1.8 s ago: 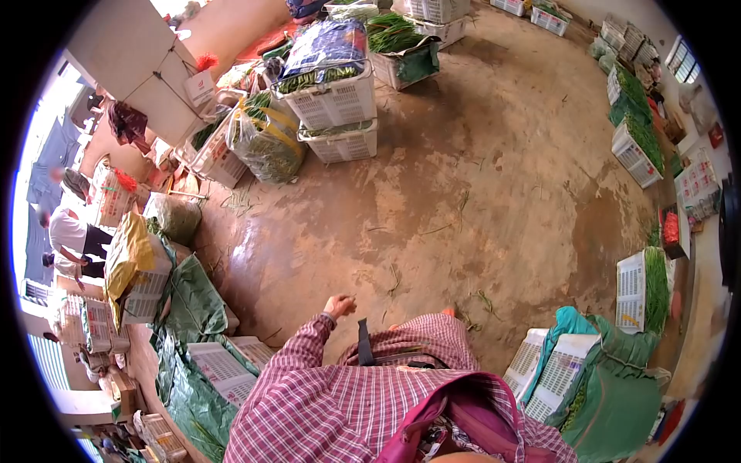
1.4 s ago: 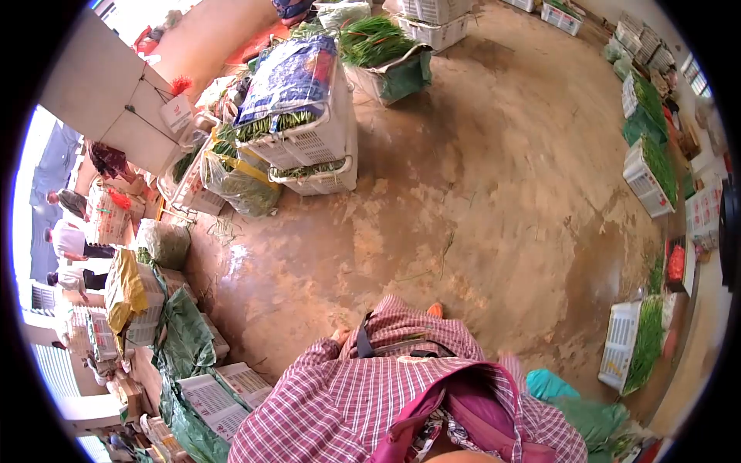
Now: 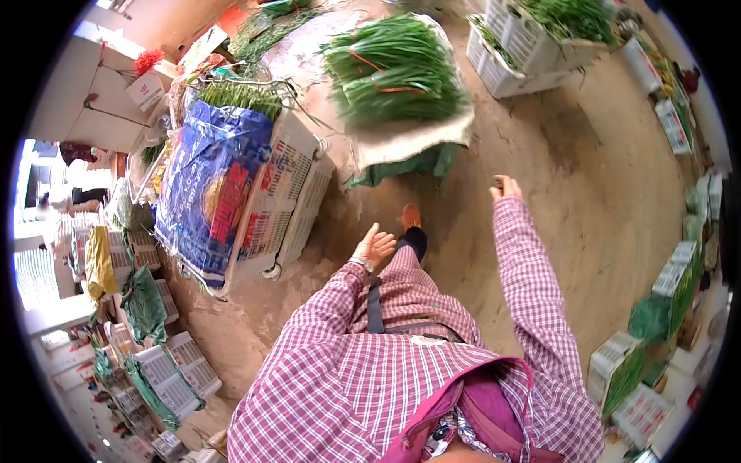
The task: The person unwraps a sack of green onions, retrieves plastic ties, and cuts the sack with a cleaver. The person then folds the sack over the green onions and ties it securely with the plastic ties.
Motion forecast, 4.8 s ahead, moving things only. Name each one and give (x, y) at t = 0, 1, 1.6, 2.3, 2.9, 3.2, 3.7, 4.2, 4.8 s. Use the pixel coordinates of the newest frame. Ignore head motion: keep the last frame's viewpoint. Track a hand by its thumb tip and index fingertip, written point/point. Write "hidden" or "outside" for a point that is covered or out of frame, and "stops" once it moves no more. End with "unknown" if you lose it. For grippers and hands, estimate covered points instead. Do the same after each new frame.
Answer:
beige woven sack: (411, 139) (400, 88) (398, 72) (382, 16) (373, 20) (367, 31) (371, 32) (374, 20) (353, 34)
left hand: (371, 222)/(383, 231) (379, 85)/(379, 87) (372, 65)/(371, 68) (373, 68)/(376, 71) (373, 72)/(375, 74) (373, 73)/(376, 73) (372, 73)/(379, 79) (352, 21)/(339, 15) (315, 46)/(315, 55)
right hand: (489, 191)/(494, 179) (432, 77)/(425, 75) (413, 58)/(414, 57) (393, 5)/(392, 4) (370, 12)/(369, 12) (370, 18)/(363, 17) (371, 35)/(363, 35) (370, 38)/(364, 38) (392, 15)/(385, 12)

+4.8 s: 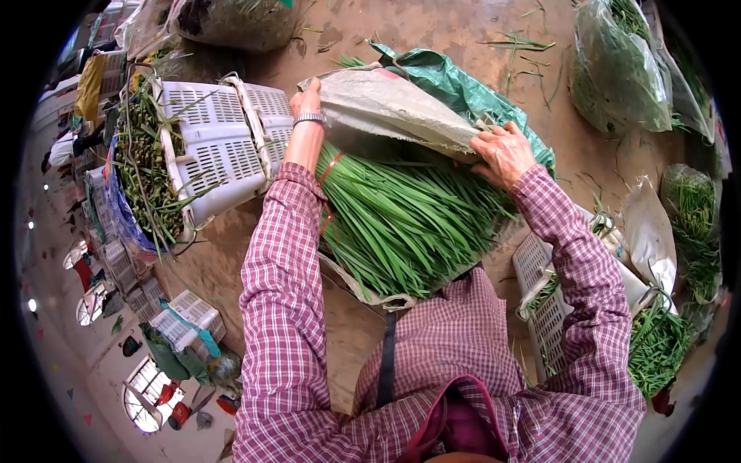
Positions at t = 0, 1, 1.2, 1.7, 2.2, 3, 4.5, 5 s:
beige woven sack: (394, 110) (420, 139) (424, 141) (429, 120) (431, 133) (415, 133) (430, 170) (436, 153)
left hand: (318, 77)/(314, 88) (280, 103)/(274, 103) (258, 206)/(250, 211) (318, 264)/(313, 264) (364, 230)/(362, 227) (404, 199)/(365, 223) (416, 195)/(366, 233) (406, 179)/(366, 214)
right hand: (476, 171)/(478, 148) (435, 215)/(426, 194) (436, 216)/(422, 192) (440, 205)/(427, 184) (418, 212)/(419, 189) (420, 213)/(416, 185) (615, 8)/(610, 7) outside

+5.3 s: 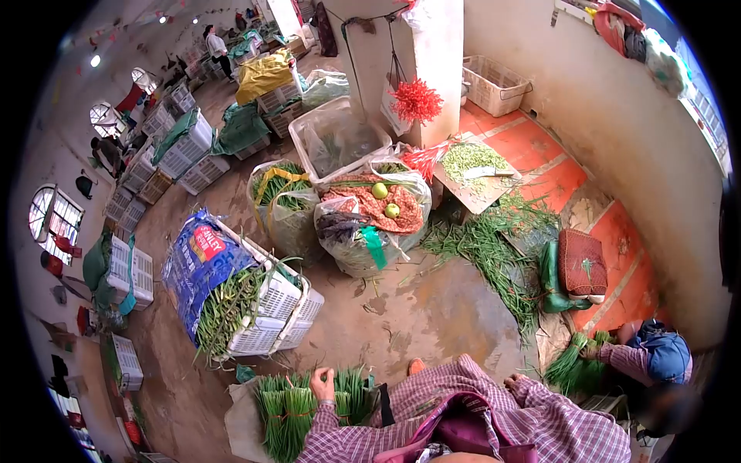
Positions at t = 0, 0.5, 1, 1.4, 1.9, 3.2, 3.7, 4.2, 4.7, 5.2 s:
red plastic tie: hidden (402, 6) (402, 6) (410, 10) (403, 7) (409, 7) (430, 2) (485, 10) (452, 41) (433, 58)
left hand: (331, 371)/(327, 371) (384, 81)/(381, 83) (419, 10)/(409, 5) (435, 26)/(431, 26) (442, 30)/(437, 25) (409, 6)/(404, 4) (411, 6)/(405, 6) (412, 6)/(405, 7) (449, 29)/(451, 35) (424, 45)/(431, 51)
right hand: (506, 382)/(508, 383) (536, 317)/(538, 320) (510, 170)/(509, 173) (489, 96)/(487, 97) (410, 3)/(417, 4) outside/(423, 1) (447, 1)/(441, 3) (496, 8)/(490, 3) (453, 29)/(448, 29) (436, 43)/(430, 44)

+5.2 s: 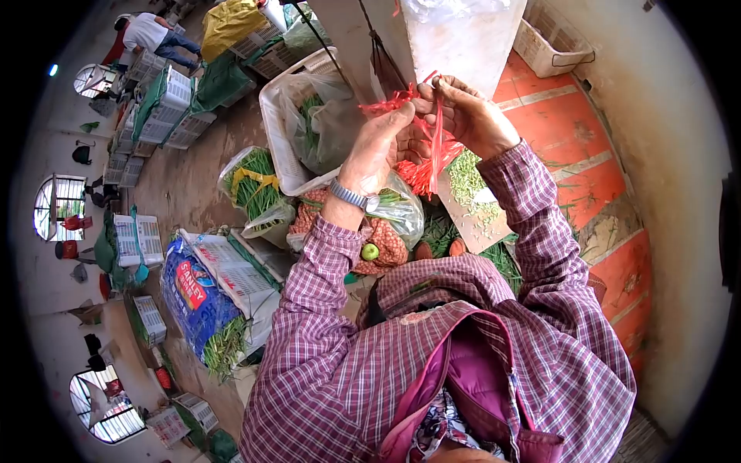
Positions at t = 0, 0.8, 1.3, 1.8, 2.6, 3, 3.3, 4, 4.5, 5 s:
beige woven sack: hidden (352, 412) (352, 412) (352, 412) (352, 412) (354, 412) (345, 437) (321, 445) (313, 425) (309, 429)
red plastic tie: (437, 116) (351, 168) (351, 296) (325, 387) (316, 383) (332, 390) (332, 419) (316, 432) (303, 419) (302, 409)
left hand: (409, 109)/(428, 114) (325, 202)/(332, 206) (332, 348)/(339, 347) (342, 408)/(349, 405) (366, 414)/(372, 408) (365, 411)/(366, 408) (359, 430)/(360, 430) (317, 430)/(317, 435) (312, 428)/(303, 433) (310, 444)/(303, 447)
right hand: (448, 83)/(433, 81) (381, 131)/(382, 128) (363, 216)/(361, 213) (279, 345)/(278, 351) (318, 384)/(319, 383) (330, 390)/(332, 389) (333, 420)/(334, 419) (319, 432)/(315, 430) (304, 418)/(303, 416) (304, 418)/(305, 416)

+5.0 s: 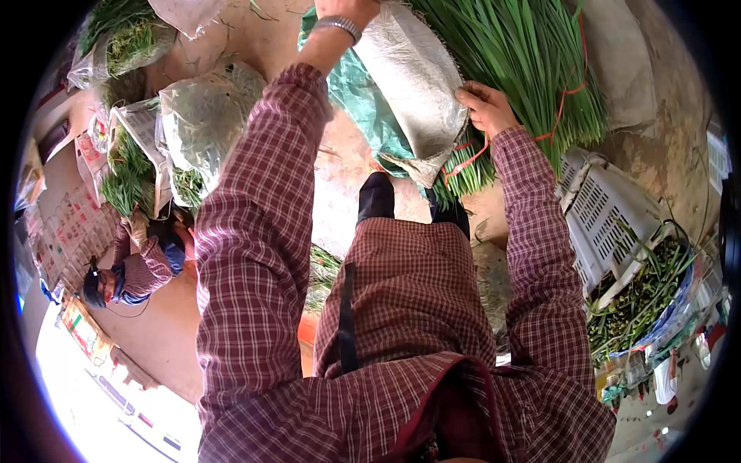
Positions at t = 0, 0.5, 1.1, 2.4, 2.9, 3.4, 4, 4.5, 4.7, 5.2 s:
beige woven sack: (417, 87) (404, 83) (342, 100) (369, 150) (378, 164) (365, 132) (353, 135) (358, 129) (354, 122) (367, 168)
red plastic tie: (475, 153) (467, 148) (419, 164) (414, 212) (423, 302) (357, 350) (350, 348) (345, 346) hidden hidden
steel cleaver with wooden handle: (381, 363) (381, 363) (381, 363) (381, 363) (381, 363) (381, 363) (381, 363) (379, 357) (375, 358) (419, 309)
left hand: outside (416, 111)/(418, 100) (351, 138)/(359, 134) (333, 139)/(341, 132) (352, 126)/(361, 124) (341, 102)/(338, 96) (371, 136)/(366, 134) (338, 125)/(337, 120) (330, 99)/(333, 96) (321, 146)/(323, 130)
right hand: (456, 94)/(456, 92) (459, 94)/(456, 88) (365, 176)/(365, 161) (412, 221)/(409, 216) (417, 313)/(415, 305) (369, 361)/(365, 358) (357, 355)/(360, 357) (360, 349)/(357, 348) (355, 349)/(351, 345) (384, 328)/(400, 317)

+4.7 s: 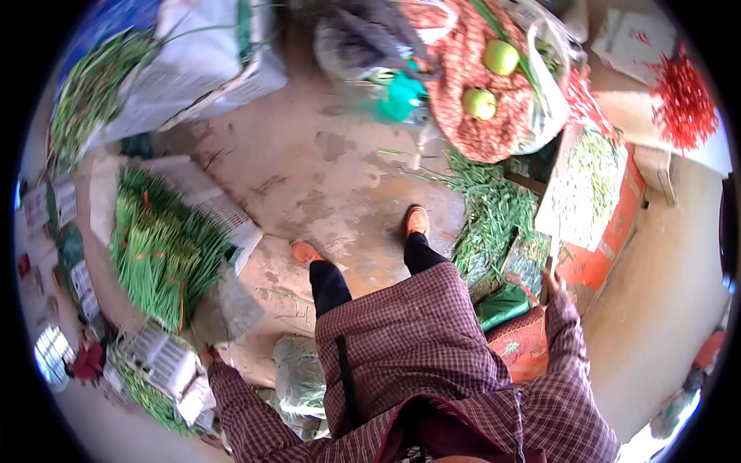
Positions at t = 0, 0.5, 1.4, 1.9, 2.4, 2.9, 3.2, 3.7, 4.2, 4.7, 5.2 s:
beige woven sack: (226, 313) (205, 326) (197, 338) (195, 340) (199, 333) (201, 337) (196, 337) (193, 335) (193, 327) (182, 326) (192, 323)
red plastic tie: hidden hidden (190, 310) (181, 309) (189, 308) (197, 306) (202, 305) (215, 317) hidden hidden hidden
steel cleaver with wooden handle: (556, 237) (228, 298) (207, 339) (203, 340) (208, 340) (200, 322) (204, 317) (208, 318) (191, 308) (196, 274) (198, 243)
left hand: (198, 339)/(202, 335) (201, 352)/(198, 350) (210, 355)/(209, 355) (208, 355)/(207, 354) (209, 355)/(207, 353) (213, 355)/(209, 350) (205, 353)/(203, 345) (202, 350)/(199, 340) (182, 335)/(184, 329) (175, 337)/(177, 329) (179, 332)/(183, 326)
right hand: (543, 270)/(542, 271) (257, 345)/(254, 317) (213, 347)/(204, 332) (204, 344)/(199, 330) (216, 342)/(208, 326) (206, 343)/(211, 322) (213, 341)/(215, 320) (221, 345)/(220, 322) (206, 339)/(205, 316) (210, 319)/(216, 300) (212, 300)/(220, 280)

